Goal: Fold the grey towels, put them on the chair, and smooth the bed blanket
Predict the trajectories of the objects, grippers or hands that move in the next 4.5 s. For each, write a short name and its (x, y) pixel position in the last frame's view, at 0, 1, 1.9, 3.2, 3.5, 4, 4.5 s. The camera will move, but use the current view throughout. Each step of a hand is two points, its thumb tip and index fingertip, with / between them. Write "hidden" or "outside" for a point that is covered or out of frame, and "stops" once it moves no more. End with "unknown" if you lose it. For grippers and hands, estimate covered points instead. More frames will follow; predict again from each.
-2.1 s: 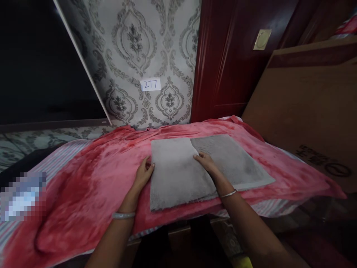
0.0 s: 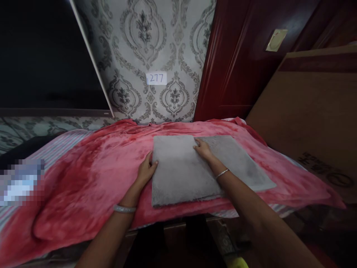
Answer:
left hand: (157, 162)/(153, 152) (175, 195)/(174, 177) (170, 190)/(174, 177) (192, 208)/(196, 191) (172, 203)/(177, 185) (170, 204)/(177, 186) (156, 185)/(151, 175)
right hand: (195, 146)/(194, 140) (161, 155)/(157, 148) (166, 147)/(164, 139) (181, 144)/(180, 136) (154, 164)/(149, 157) (155, 144)/(153, 139) (165, 143)/(165, 139)

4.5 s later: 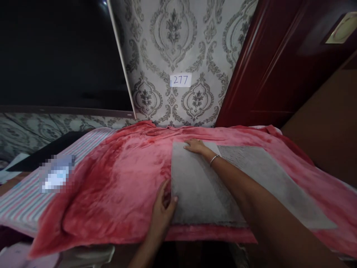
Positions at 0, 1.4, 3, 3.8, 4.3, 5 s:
grey plush towel: (234, 183) (174, 187) (175, 180) (172, 183) (151, 190) (151, 186)
left hand: (177, 197)/(169, 182) (109, 204)/(111, 192) (180, 204)/(180, 185) (180, 205)/(180, 185) (128, 166)/(133, 164) (133, 163)/(134, 150)
right hand: (184, 148)/(184, 143) (142, 150)/(144, 145) (244, 186)/(236, 179) (225, 172)/(222, 169) (123, 209)/(117, 193) (127, 223)/(115, 209)

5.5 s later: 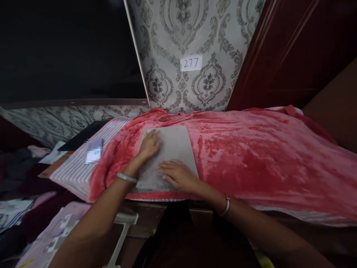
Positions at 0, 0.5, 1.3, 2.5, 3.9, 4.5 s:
left hand: (160, 142)/(160, 133) (171, 147)/(175, 139) (168, 136)/(169, 130) (176, 138)/(178, 132) (161, 143)/(161, 136) (161, 169)/(164, 157)
right hand: (160, 180)/(153, 175) (166, 190)/(156, 178) (168, 187)/(158, 177) (176, 192)/(168, 178) (156, 199)/(149, 184) (183, 184)/(176, 171)

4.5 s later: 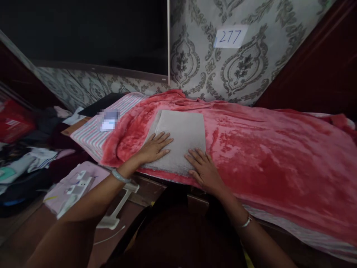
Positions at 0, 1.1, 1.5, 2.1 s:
grey plush towel: (178, 141) (174, 138) (176, 133) (169, 97)
left hand: (169, 151)/(173, 140) (160, 165)/(171, 148) (158, 144)/(169, 134) (145, 65)/(135, 69)
right hand: (188, 170)/(183, 156) (201, 148)/(199, 139) (200, 155)/(197, 148) (194, 148)/(197, 142)

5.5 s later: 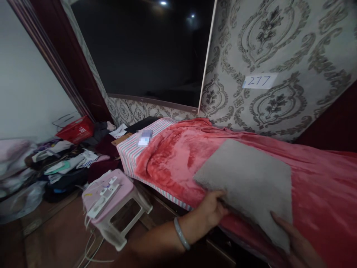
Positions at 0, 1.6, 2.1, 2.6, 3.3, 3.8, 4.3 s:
grey plush towel: (251, 182) hidden (252, 177) (239, 176) (242, 172) stops

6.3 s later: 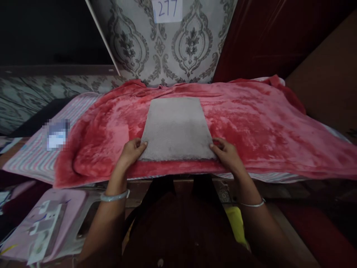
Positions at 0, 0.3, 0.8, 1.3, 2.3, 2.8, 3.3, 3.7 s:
left hand: (146, 141)/(141, 141) (169, 139)/(167, 126) (174, 144)/(171, 132) (179, 156)/(174, 139) (154, 148)/(150, 137) (146, 145)/(140, 135) (175, 159)/(176, 144) (169, 136)/(169, 124)
right hand: (210, 144)/(210, 140) (191, 137)/(188, 124) (184, 144)/(182, 132) (196, 146)/(195, 134) (171, 154)/(166, 143) (194, 137)/(191, 127) (186, 130)/(182, 121) (179, 129)/(176, 120)

